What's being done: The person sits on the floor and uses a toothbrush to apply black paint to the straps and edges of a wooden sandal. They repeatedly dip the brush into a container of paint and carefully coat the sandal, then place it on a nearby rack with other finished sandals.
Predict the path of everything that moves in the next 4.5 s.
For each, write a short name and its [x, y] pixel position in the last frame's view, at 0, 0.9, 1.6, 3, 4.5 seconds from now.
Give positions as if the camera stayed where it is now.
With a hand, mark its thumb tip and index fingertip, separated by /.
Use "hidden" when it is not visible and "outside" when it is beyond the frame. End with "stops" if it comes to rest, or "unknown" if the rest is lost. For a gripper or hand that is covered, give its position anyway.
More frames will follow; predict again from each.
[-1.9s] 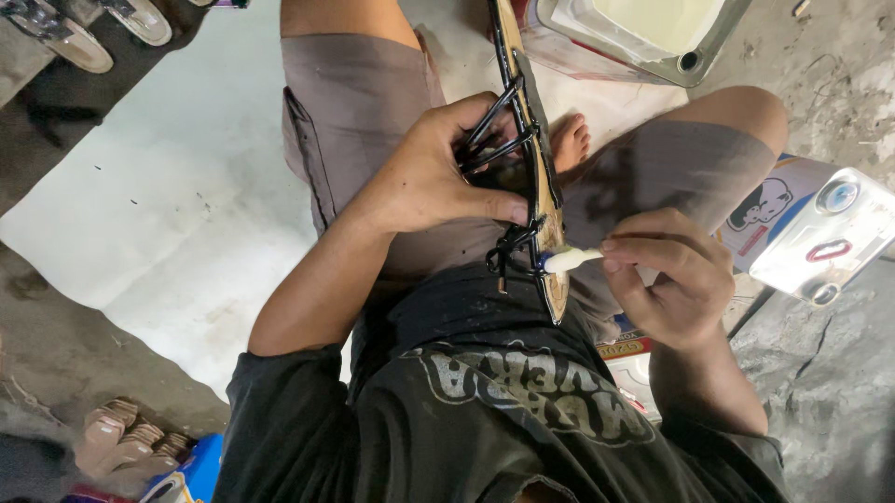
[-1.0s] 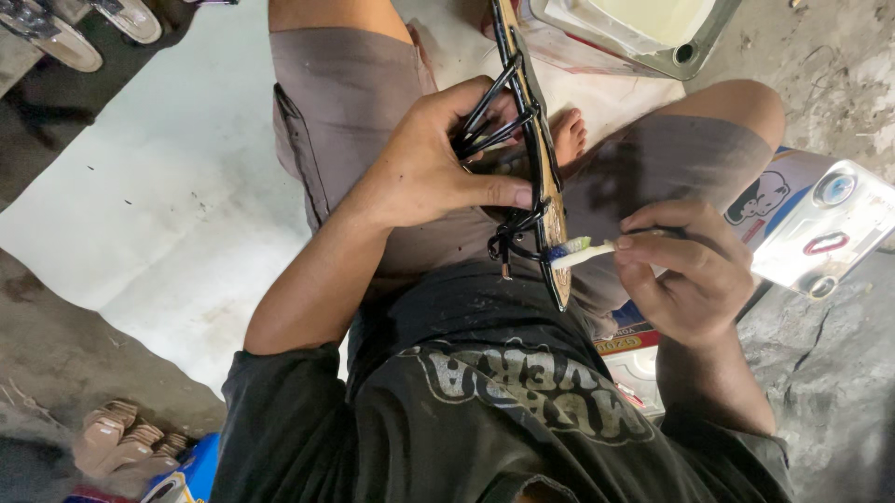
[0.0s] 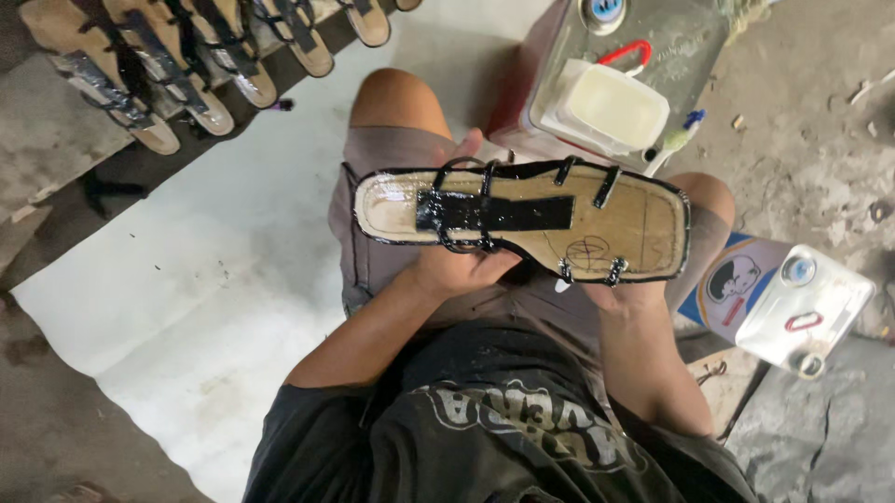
white and blue toothbrush: [663, 154] [377, 91] [407, 96] [399, 96] [392, 98]
tan sandal with black straps: [520, 219] [398, 217] [127, 153] [100, 139] [98, 143]
left hand: [528, 250]/[522, 183] [339, 258]/[222, 224] [126, 126]/[111, 146] [133, 131]/[57, 164] [135, 138]/[57, 177]
right hand: [647, 205]/[602, 178] [380, 190]/[401, 167] [379, 132]/[397, 113] [373, 136]/[388, 119] [367, 138]/[381, 121]

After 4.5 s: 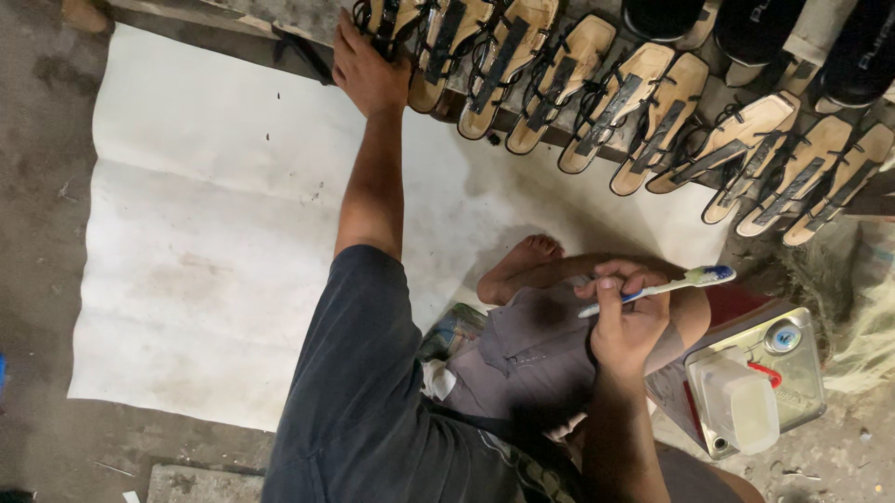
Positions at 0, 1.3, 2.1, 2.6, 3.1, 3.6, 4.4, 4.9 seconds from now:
white and blue toothbrush: [657, 289] [640, 301] [698, 379] [676, 371] [735, 365] [692, 414] [651, 415] [636, 411]
tan sandal with black straps: [389, 20] hidden hidden outside stops
tan sandal with black straps: hidden [376, 52] [643, 330] [624, 355] [648, 359] stops
left hand: [405, 43]/outside [388, 37]/[365, 26] [654, 290]/[679, 256] [629, 337]/[649, 287] [628, 398]/[661, 328] [617, 407]/[664, 345] [615, 395]/[661, 350] [597, 407]/[643, 392]
right hand: [606, 279]/[629, 285] [588, 287]/[613, 290] [633, 399]/[652, 404] [667, 381]/[661, 382] [742, 369]/[742, 360] [691, 438]/[692, 428] [648, 428]/[656, 425] [636, 420]/[645, 416]

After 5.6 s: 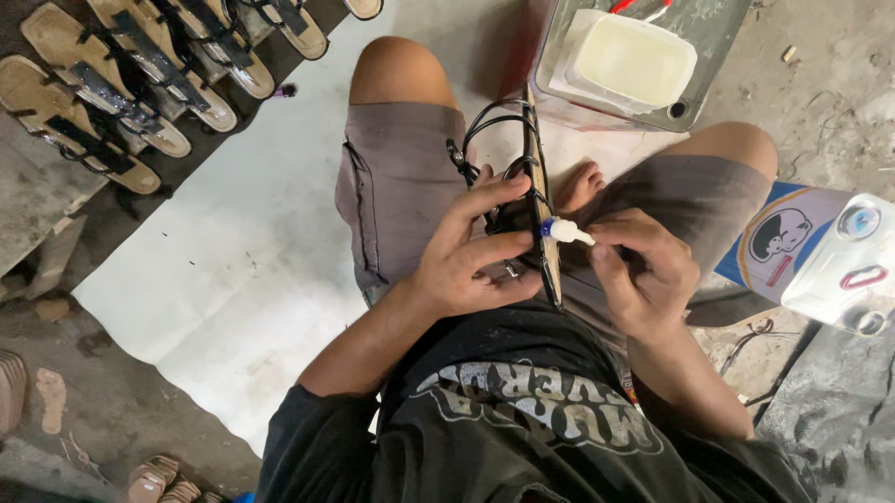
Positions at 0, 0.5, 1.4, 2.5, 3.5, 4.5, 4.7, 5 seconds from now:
white and blue toothbrush: [592, 240] [596, 242] [603, 244] [608, 244] [608, 197] [584, 217] [581, 228] [587, 244]
tan sandal with black straps: [540, 203] [548, 226] [542, 233] [540, 281] [481, 261] [539, 264] stops
left hand: [540, 276]/[524, 236] [545, 293]/[531, 221] [553, 304]/[530, 178] [510, 241]/[525, 149] [421, 160]/[526, 183] [516, 240]/[521, 169] [515, 237]/[519, 164] [509, 222]/[516, 158]
right hand: [601, 242]/[603, 233] [600, 244]/[607, 234] [605, 245]/[613, 238] [617, 233]/[628, 229] [616, 200]/[619, 191] [587, 223]/[592, 213] [586, 229]/[592, 222] [592, 241]/[597, 235]

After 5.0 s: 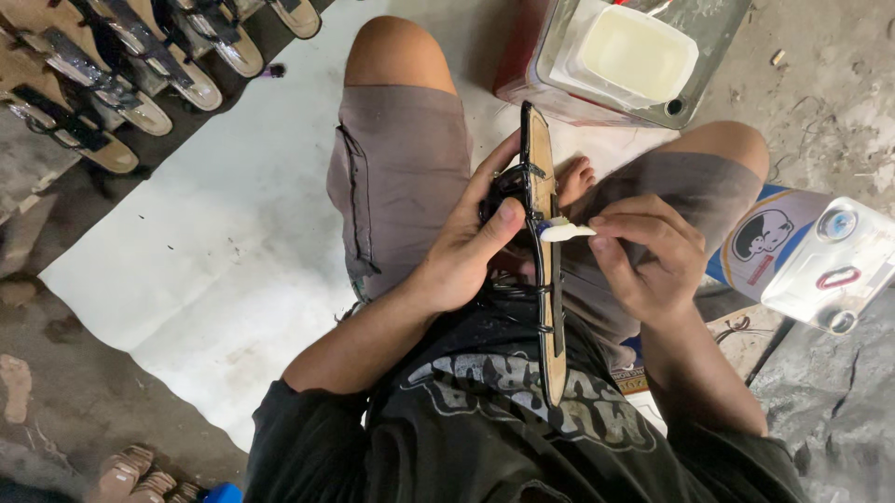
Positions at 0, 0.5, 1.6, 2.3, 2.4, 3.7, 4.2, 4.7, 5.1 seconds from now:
white and blue toothbrush: [593, 232] [598, 224] [575, 275] [595, 235] [586, 226] [609, 181] [579, 220] [590, 220] [573, 254]
tan sandal with black straps: [544, 249] [542, 245] [483, 199] [514, 119] [513, 108] [567, 164] [540, 146] [550, 146] [523, 137]
left hand: [516, 208]/[521, 141] [517, 213]/[521, 140] [415, 153]/[478, 117] [471, 208]/[551, 161] [474, 154]/[537, 117] [525, 193]/[571, 146] [501, 183]/[538, 125] [508, 192]/[541, 133] [485, 179]/[515, 113]
right hand: [598, 229]/[604, 222] [609, 224]/[615, 219] [581, 286]/[577, 259] [550, 259]/[548, 227] [554, 249]/[553, 216] [612, 181]/[621, 171] [586, 220]/[592, 212] [597, 222]/[604, 214] [579, 251]/[586, 245]

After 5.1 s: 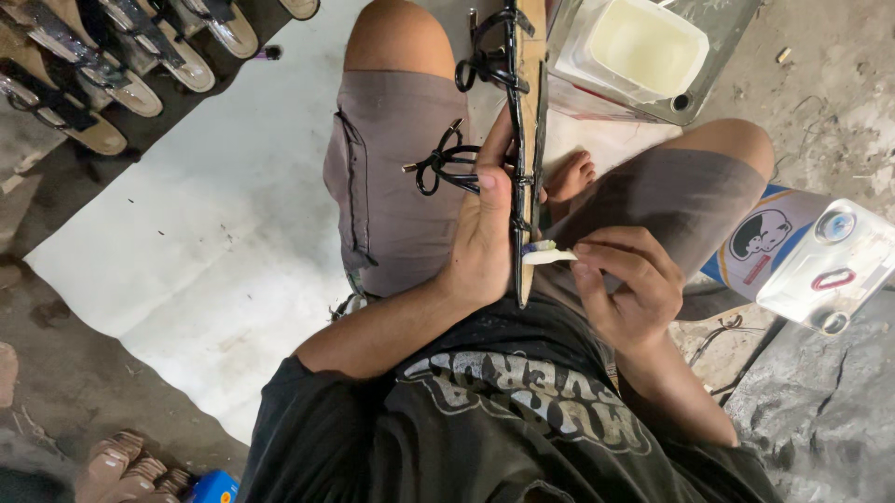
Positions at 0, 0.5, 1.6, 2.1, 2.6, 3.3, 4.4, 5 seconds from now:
white and blue toothbrush: [575, 256] [587, 239] [645, 301] [709, 212] [692, 85] [608, 229] [640, 209] [647, 181]
tan sandal with black straps: [529, 133] [538, 135] [589, 140] [610, 160] [561, 152] [559, 158] [583, 183] [590, 216]
left hand: [488, 176]/[521, 107] [498, 183]/[528, 118] [582, 192]/[588, 154] [596, 215]/[585, 142] [563, 198]/[536, 122] [545, 222]/[543, 262] [564, 234]/[567, 156] [561, 243]/[584, 156]
right hand: [581, 252]/[589, 247] [596, 240]/[599, 233] [630, 232]/[668, 234] [666, 211]/[713, 205] [697, 83]/[693, 65] [617, 240]/[612, 226] [640, 217]/[650, 205] [651, 189]/[657, 174]

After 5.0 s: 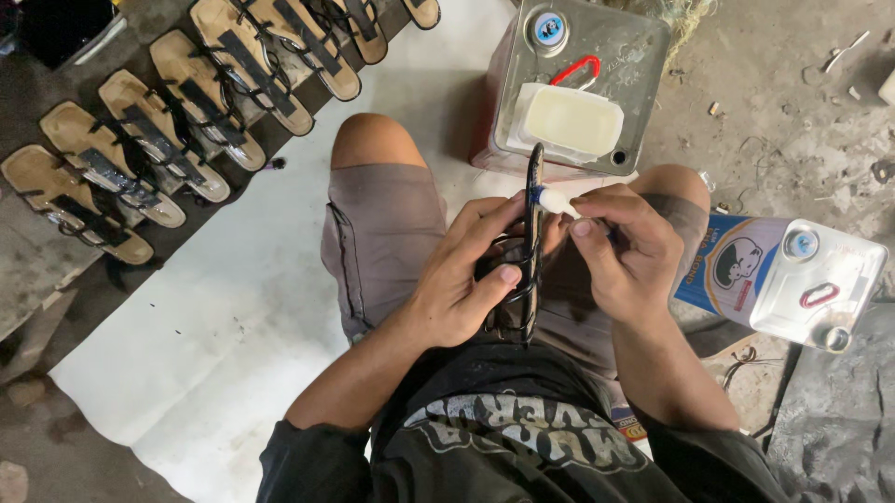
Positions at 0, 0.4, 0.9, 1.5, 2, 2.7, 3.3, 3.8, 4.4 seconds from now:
white and blue toothbrush: [578, 215] [578, 224] [571, 243] [571, 252] [620, 186] [613, 198] [578, 265] [575, 283] [581, 273]
tan sandal with black straps: [530, 245] [525, 251] [515, 243] [512, 237] [513, 250] [522, 261] [520, 252] [510, 240] [509, 241]
left hand: [512, 270]/[516, 199] [506, 257]/[508, 182] [496, 242]/[496, 168] [495, 239]/[497, 167] [463, 212]/[481, 172] [488, 244]/[476, 183] [505, 261]/[484, 178] [496, 245]/[468, 173] [494, 246]/[467, 174]
right hand: [583, 221]/[584, 208] [581, 227]/[586, 217] [574, 241]/[580, 238] [572, 248]/[579, 245] [631, 192]/[631, 183] [625, 205]/[617, 191] [586, 262]/[584, 252] [583, 278]/[583, 269] [590, 263]/[590, 257]

